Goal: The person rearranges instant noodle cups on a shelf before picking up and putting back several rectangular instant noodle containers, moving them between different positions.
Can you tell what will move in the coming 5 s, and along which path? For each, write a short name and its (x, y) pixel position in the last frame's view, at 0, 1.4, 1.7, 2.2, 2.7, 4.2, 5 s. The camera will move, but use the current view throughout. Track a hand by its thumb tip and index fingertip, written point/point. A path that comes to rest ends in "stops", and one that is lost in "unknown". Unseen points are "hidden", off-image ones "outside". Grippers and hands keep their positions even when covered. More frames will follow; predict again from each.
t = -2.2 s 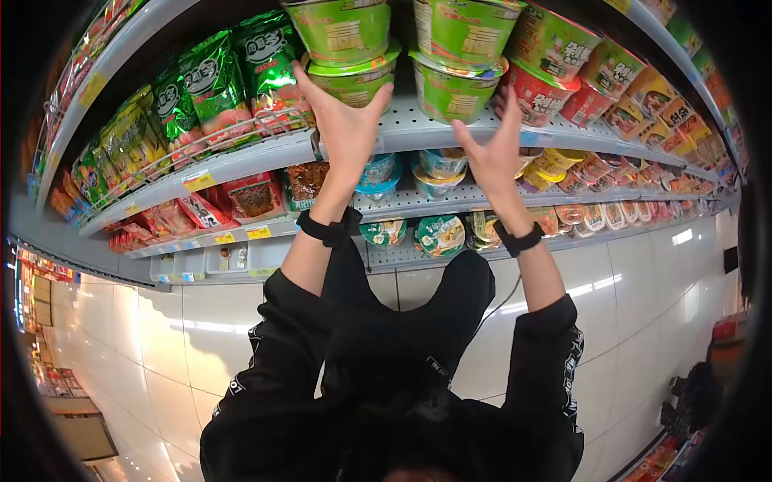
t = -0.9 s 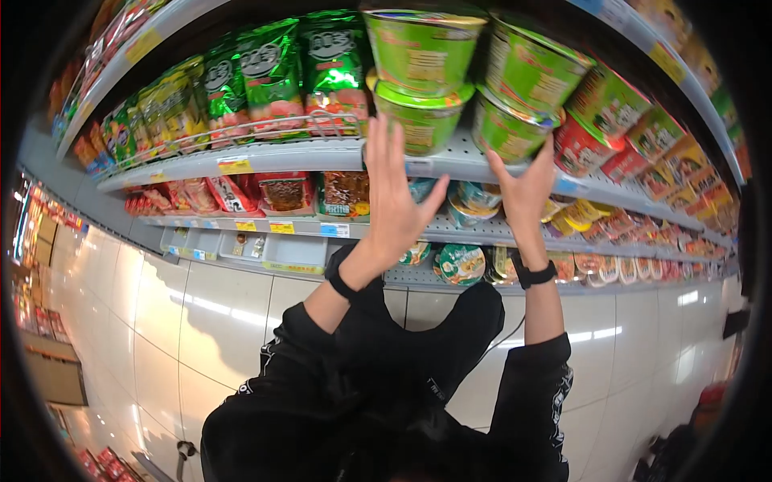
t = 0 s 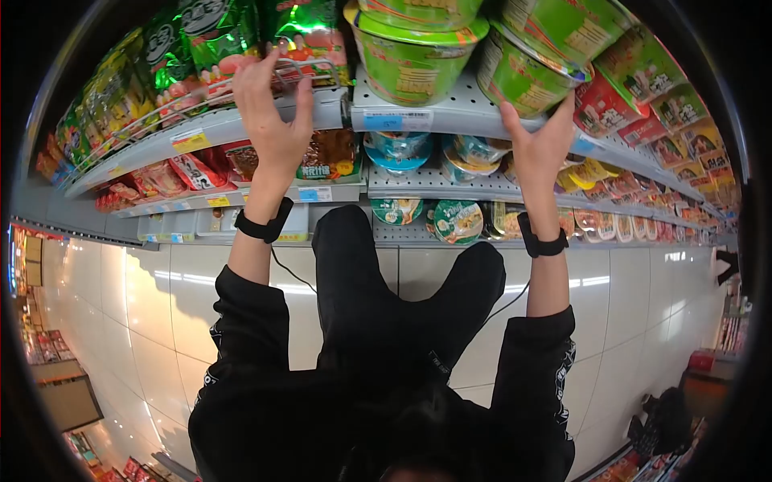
stack of lime green noodle cups: (545, 51) (529, 97) hidden hidden hidden hidden hidden
left hand: (307, 79)/(283, 53) (419, 145)/(372, 112) (413, 150)/(377, 113) (403, 153)/(374, 115) (404, 154)/(377, 116) (458, 190)/(440, 159) (457, 197)/(445, 163)
right hand: (500, 104)/(567, 83) (398, 184)/(436, 148) (391, 176)/(433, 141) (393, 176)/(434, 144) (396, 176)/(434, 144) (463, 171)/(503, 154) (500, 179)/(517, 160)

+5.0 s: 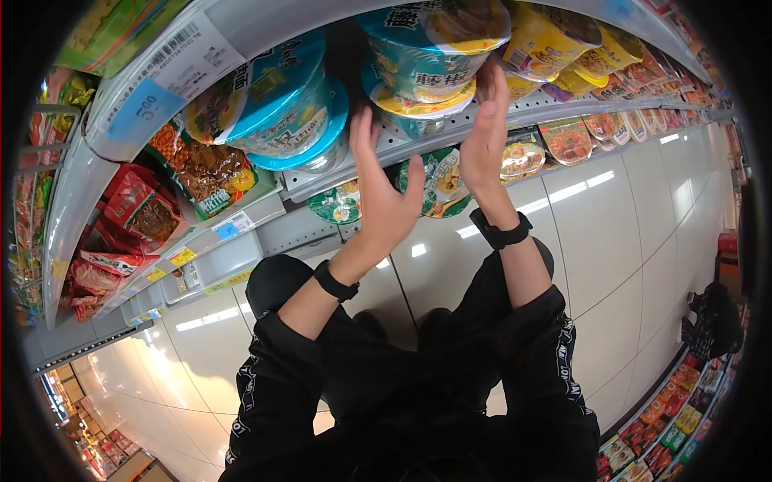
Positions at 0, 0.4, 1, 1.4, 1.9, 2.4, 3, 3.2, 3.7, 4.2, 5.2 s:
left hand: (417, 157)/(373, 109) (422, 157)/(379, 111) (411, 145)/(374, 92) (411, 145)/(361, 89) (426, 154)/(372, 96) unknown
right hand: (480, 102)/(497, 62) (462, 93)/(478, 61) (468, 85)/(474, 65) (463, 100)/(482, 69) (469, 98)/(490, 56) (469, 104)/(489, 65) (429, 104)/(484, 61) (425, 107)/(481, 66) (449, 95)/(483, 59) (462, 89)/(477, 53) (468, 95)/(477, 64)

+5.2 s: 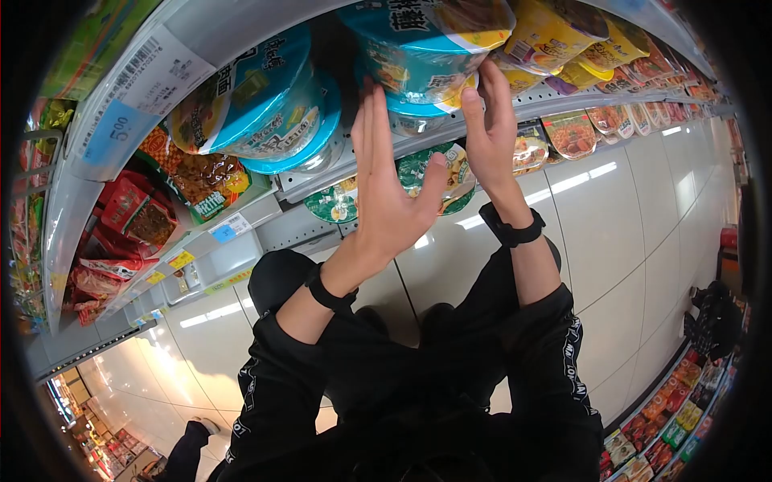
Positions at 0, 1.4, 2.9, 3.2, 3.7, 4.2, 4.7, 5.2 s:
left hand: (435, 161)/(380, 93) (460, 184)/(468, 168) (471, 188)/(481, 174) (470, 184)/(481, 170) (501, 185)/(519, 146) (564, 84)/(519, 19) (562, 68)/(515, 10) (560, 71)/(515, 16)
right hand: (469, 90)/(478, 57) (497, 77)/(571, 67) (510, 91)/(585, 73) (509, 89)/(582, 70) (500, 79)/(574, 66) (507, 80)/(578, 62) (507, 83)/(585, 66) (509, 84)/(586, 67)

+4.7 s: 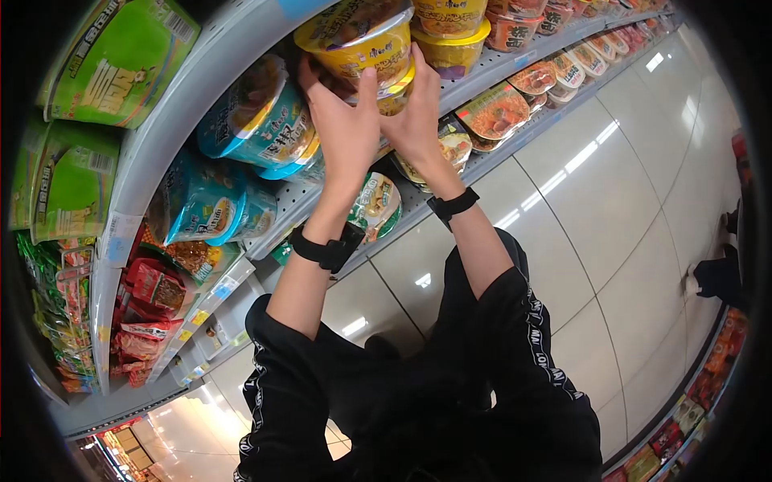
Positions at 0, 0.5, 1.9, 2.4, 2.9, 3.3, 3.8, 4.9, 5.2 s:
stack of yellow noodle cups: (365, 51) (370, 55) (376, 84) stops
left hand: (373, 73)/(314, 54) (371, 77)/(318, 58) (385, 239)/(357, 186) (380, 228)/(360, 178) (363, 237)/(360, 185) (367, 239)/(357, 187) (357, 236)/(350, 185) (366, 259)/(351, 244) (370, 261)/(344, 241)
right hand: (362, 108)/(419, 48) (361, 109)/(419, 48) (438, 161)/(442, 151) (387, 238)/(403, 194) (378, 237)/(394, 185) (375, 234)/(392, 189) (375, 228)/(388, 204) (372, 217)/(392, 188) (388, 227)/(401, 198)

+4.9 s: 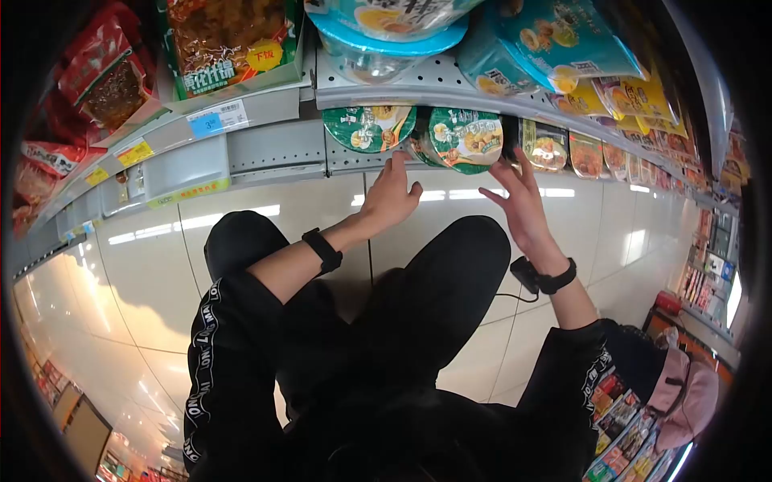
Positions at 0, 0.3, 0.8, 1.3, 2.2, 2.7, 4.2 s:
left hand: (420, 186)/(406, 158) (424, 191)/(404, 150) (420, 174)/(398, 152) (424, 171)/(410, 136) (434, 180)/(427, 139) (433, 173)/(422, 124) (433, 173)/(423, 125)
right hand: (503, 167)/(513, 149) (519, 191)/(524, 169) (504, 220)/(494, 207) (481, 169)/(477, 154) (455, 170)/(487, 126) (454, 176)/(479, 134) (461, 159)/(474, 133)

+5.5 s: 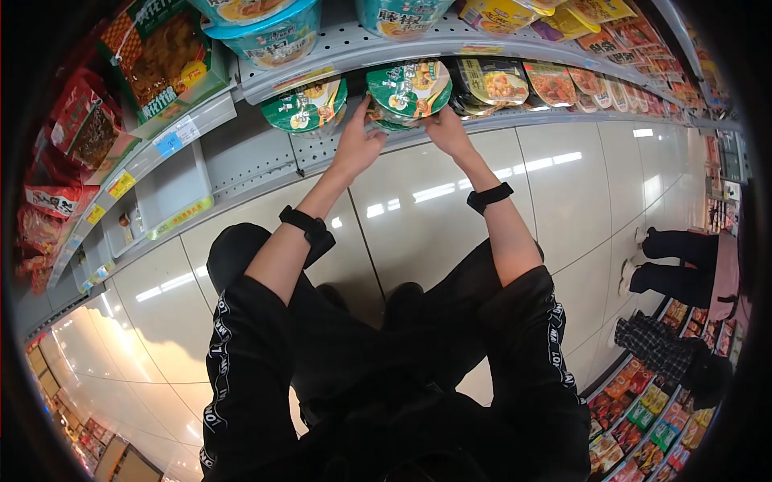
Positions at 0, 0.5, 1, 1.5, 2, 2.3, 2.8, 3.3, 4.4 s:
left hand: (382, 134)/(367, 96) (383, 139)/(372, 101) (351, 155)/(346, 142) (268, 117)/(267, 107) (272, 114)/(284, 109) (271, 110)/(286, 108) (273, 106)/(285, 107) (266, 108)/(275, 107) (263, 117)/(279, 112)
right hand: (426, 118)/(426, 99) (433, 120)/(432, 114) (407, 170)/(406, 161) (324, 127)/(344, 86) (334, 126)/(345, 92) (335, 130)/(348, 90) (331, 126)/(348, 85) (331, 131)/(347, 86) (343, 135)/(351, 99)

